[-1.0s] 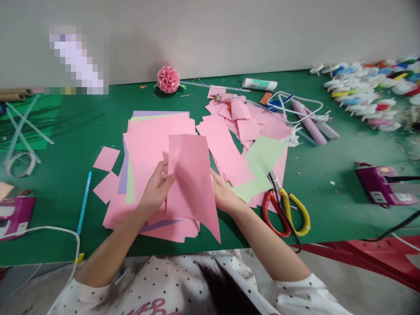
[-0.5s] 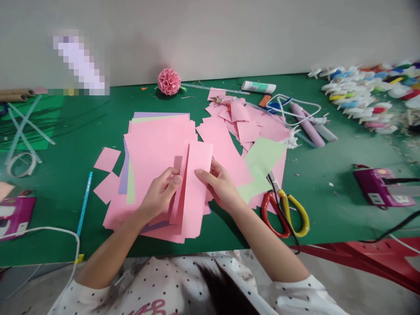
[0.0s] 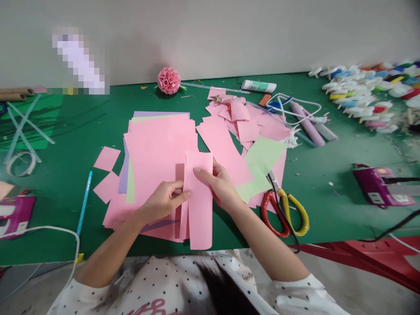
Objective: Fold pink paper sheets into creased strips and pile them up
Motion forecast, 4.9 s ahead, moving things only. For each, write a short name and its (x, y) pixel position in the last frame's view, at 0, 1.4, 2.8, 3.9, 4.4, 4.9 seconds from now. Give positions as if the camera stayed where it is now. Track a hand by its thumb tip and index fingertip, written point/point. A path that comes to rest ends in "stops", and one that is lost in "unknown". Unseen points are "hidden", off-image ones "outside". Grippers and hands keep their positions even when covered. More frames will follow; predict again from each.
pink paper sheet: (199, 198) (198, 207) (194, 211) (191, 205) (190, 202) (193, 198)
left hand: (194, 194)/(186, 200) (179, 172)/(177, 177) (178, 173)/(174, 179) (170, 167)/(168, 173) (169, 166)/(167, 172) (183, 176)/(173, 185)
right hand: (194, 168)/(195, 164) (184, 181)/(184, 175) (194, 167)/(197, 173) (191, 171)/(192, 178) (190, 173)/(193, 178) (193, 168)/(196, 175)

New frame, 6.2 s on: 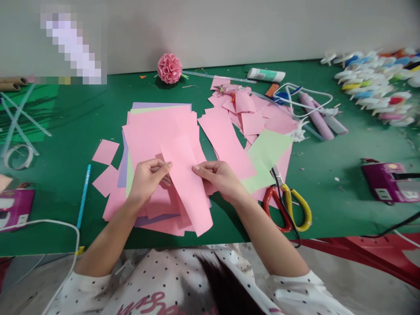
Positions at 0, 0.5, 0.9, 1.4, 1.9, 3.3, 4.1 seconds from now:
pink paper sheet: (186, 180) (188, 177) (186, 172) (186, 168) (184, 164) (174, 147) (177, 125)
left hand: (175, 163)/(169, 173) (181, 167)/(175, 176) (178, 165)/(172, 174) (183, 173)/(178, 180) (184, 170)/(178, 178) (173, 155)/(170, 165) (162, 152)/(146, 139)
right hand: (191, 166)/(190, 175) (190, 166)/(192, 171) (191, 164)/(191, 174) (193, 163)/(193, 174) (193, 162)/(194, 172) (199, 159)/(203, 168) (207, 153)/(207, 158)

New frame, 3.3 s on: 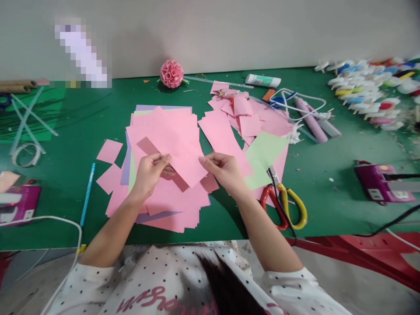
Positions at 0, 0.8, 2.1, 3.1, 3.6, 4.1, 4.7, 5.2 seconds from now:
pink paper sheet: (176, 147) (178, 126) (178, 163) (176, 159) (174, 164) (179, 167) (191, 163) (187, 152)
left hand: (174, 154)/(171, 164) (164, 151)/(149, 139) (192, 203)/(188, 183) (208, 217)/(197, 190) (210, 218)/(197, 186) (189, 203)/(186, 194) (177, 156)/(176, 144) (201, 203)/(191, 184)
right hand: (199, 157)/(202, 167) (207, 153)/(207, 157) (197, 197)/(193, 182) (187, 167)/(183, 154) (174, 137)/(172, 129) (184, 141)/(183, 134) (194, 187)/(193, 171) (186, 168)/(185, 175)

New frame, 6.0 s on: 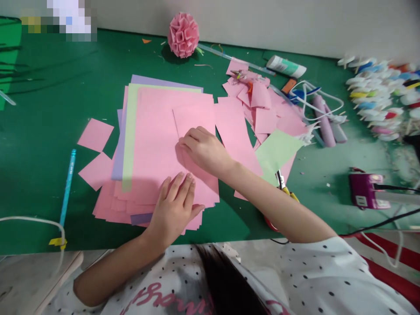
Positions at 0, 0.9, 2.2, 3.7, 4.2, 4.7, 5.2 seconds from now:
pink paper sheet: (196, 157) (196, 162) (196, 165) (257, 141) (170, 133) (182, 135) (179, 134)
left hand: (202, 202)/(196, 182) (202, 204)/(196, 182) (176, 188)/(177, 185) (191, 156)/(191, 165) (173, 145)/(170, 145) (191, 169)/(184, 150) (185, 161)/(182, 151)
right hand: (186, 142)/(182, 148) (184, 128)/(178, 135) (201, 124)/(204, 123) (292, 135)/(299, 127) (208, 166)/(207, 143) (174, 191)/(195, 140) (182, 191)/(197, 138)

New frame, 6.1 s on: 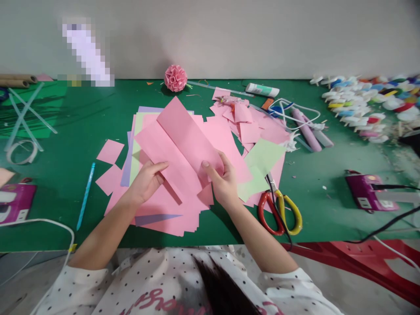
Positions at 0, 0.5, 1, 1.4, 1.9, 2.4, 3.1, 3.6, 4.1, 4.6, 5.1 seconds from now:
pink paper sheet: (178, 151) (175, 153) (173, 151) (171, 151) (178, 152) (187, 165) (185, 161) (155, 147) (182, 160) (180, 156) (171, 152)
left hand: (172, 162)/(174, 155) (175, 168)/(176, 166) (176, 172)/(175, 170) (176, 173)/(175, 166) (168, 163)/(165, 152) (178, 174)/(186, 172) (179, 174)/(181, 174) (156, 158)/(159, 158) (175, 172)/(176, 168) (170, 167)/(172, 165) (160, 161)/(167, 161)
right hand: (204, 161)/(205, 145) (206, 162)/(208, 144) (179, 181)/(194, 149) (180, 181)/(192, 152) (204, 164)/(199, 156) (193, 165)/(194, 162) (191, 170)/(193, 174) (237, 152)/(232, 154) (195, 168)/(193, 171) (202, 164)/(200, 161) (217, 156)/(213, 157)

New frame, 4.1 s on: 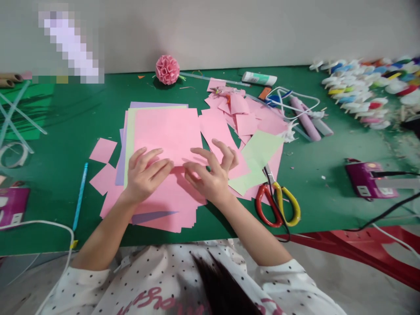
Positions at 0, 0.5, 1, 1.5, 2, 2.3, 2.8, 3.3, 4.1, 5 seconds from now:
pink paper sheet: (176, 157) (173, 153) (163, 149) (179, 157) (179, 159) (178, 157) (165, 149) (181, 155) (172, 152) (143, 158)
left hand: (170, 169)/(170, 165) (164, 165)/(166, 162) (153, 159)/(160, 159) (173, 169)/(179, 170) (172, 167)/(173, 173) (163, 164)/(165, 171) (150, 161)/(156, 163) (174, 169)/(184, 166) (158, 161)/(171, 160) (160, 161)/(168, 162)
right hand: (189, 164)/(188, 168) (197, 160)/(194, 158) (212, 151)/(208, 152) (183, 166)/(180, 166) (191, 161)/(182, 166) (202, 156)/(191, 161) (207, 153)/(197, 156) (190, 160)/(186, 162) (205, 156)/(202, 161) (202, 157)/(203, 155)

